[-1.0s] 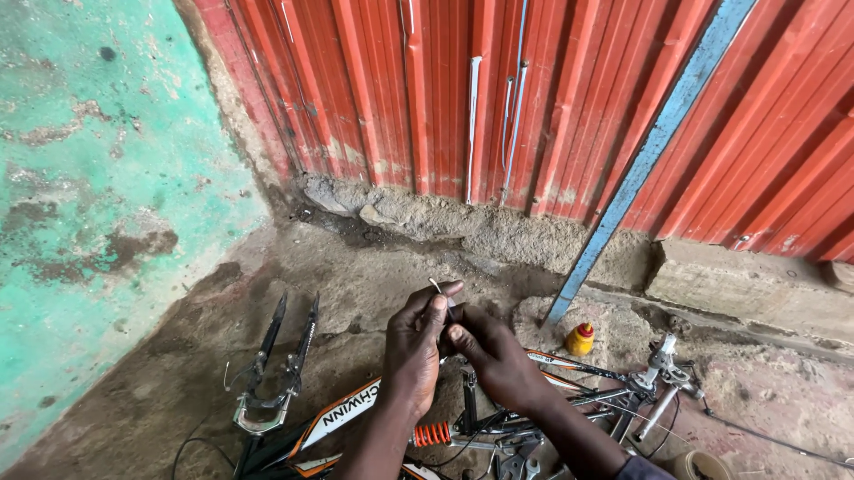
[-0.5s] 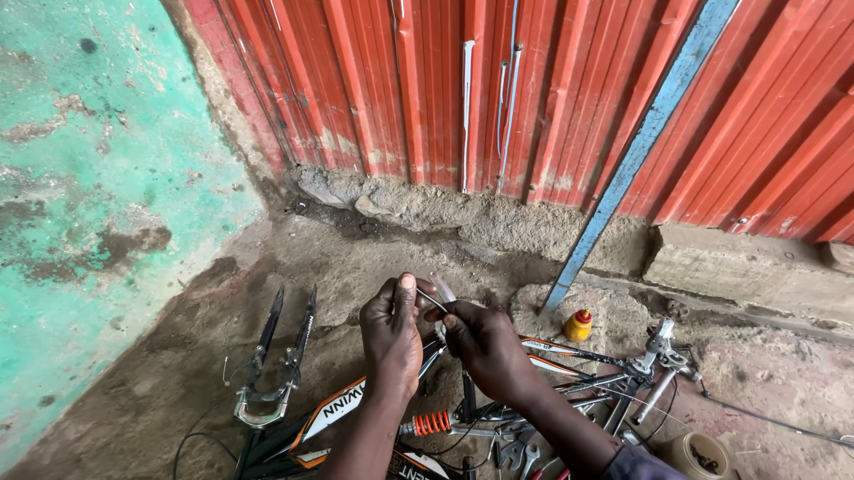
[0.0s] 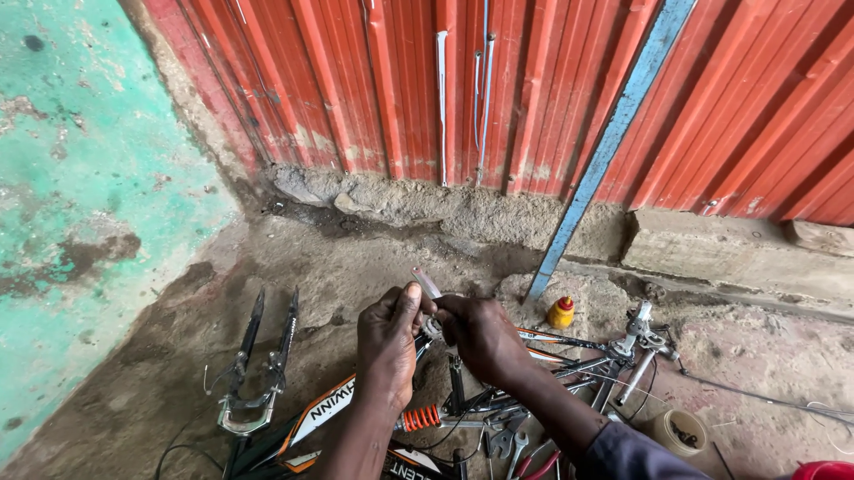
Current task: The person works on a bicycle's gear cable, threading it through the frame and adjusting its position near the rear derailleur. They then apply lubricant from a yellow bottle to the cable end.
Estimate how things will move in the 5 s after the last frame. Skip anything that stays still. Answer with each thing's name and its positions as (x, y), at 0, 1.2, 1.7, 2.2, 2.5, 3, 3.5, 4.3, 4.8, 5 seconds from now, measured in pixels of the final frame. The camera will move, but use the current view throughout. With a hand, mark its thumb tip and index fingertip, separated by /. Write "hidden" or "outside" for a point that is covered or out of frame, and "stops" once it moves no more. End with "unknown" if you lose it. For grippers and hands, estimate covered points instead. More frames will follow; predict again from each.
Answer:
black gear cable housing: (432, 312) (369, 279) (388, 270) (410, 261) (396, 271) (425, 347) (421, 294) (407, 324) (434, 391) (437, 395)
yellow lubricant bottle with red cap: (560, 313) (560, 313) (565, 298) (598, 277) (559, 283) (456, 305) (392, 324) (380, 360) (385, 356) (391, 351)
left hand: (413, 286)/(429, 309) (344, 267)/(359, 267) unknown
right hand: (442, 312)/(442, 330) (576, 316)/(576, 312) (554, 322)/(575, 303) (598, 289)/(603, 275) (577, 274)/(567, 252) (501, 275)/(458, 257) (455, 332)/(433, 304) (435, 372)/(419, 339) (443, 356)/(430, 344) (449, 343)/(420, 332)

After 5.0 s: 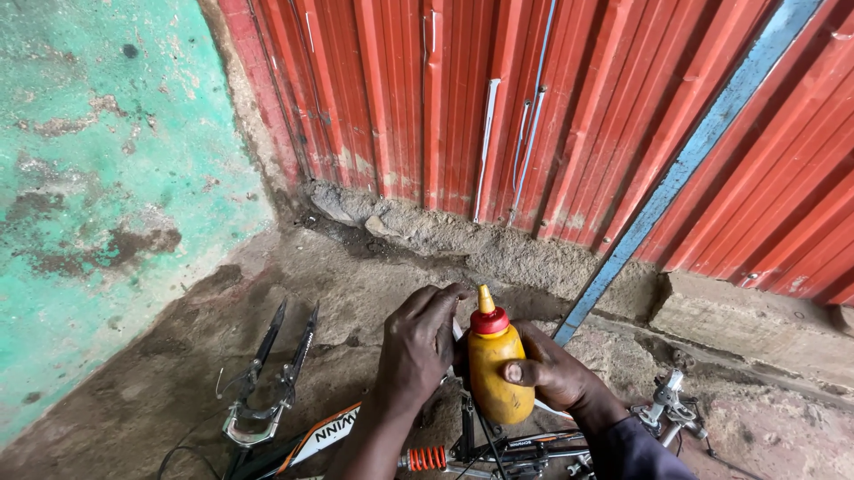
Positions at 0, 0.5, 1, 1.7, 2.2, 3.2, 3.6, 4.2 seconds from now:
black gear cable housing: (483, 427) (472, 360) (462, 345) (491, 324) (505, 327) (585, 354) (603, 369) (610, 376)
yellow lubricant bottle with red cap: (498, 365) (508, 354) (563, 271) (550, 258) (578, 224) (746, 232) (772, 232) (790, 236)
left hand: (450, 310)/(466, 287) (462, 311)/(471, 301) (427, 270)/(438, 262) (462, 265)/(486, 259) (505, 285)/(527, 281) (587, 361)/(620, 366) (603, 379)/(638, 380) (607, 387)/(644, 385)
right hand: (505, 373)/(468, 357) (526, 357)/(473, 327) (576, 270)/(545, 247) (537, 266)/(534, 256) (609, 232)/(601, 214) outside/(742, 167) outside/(752, 170) outside/(776, 168)

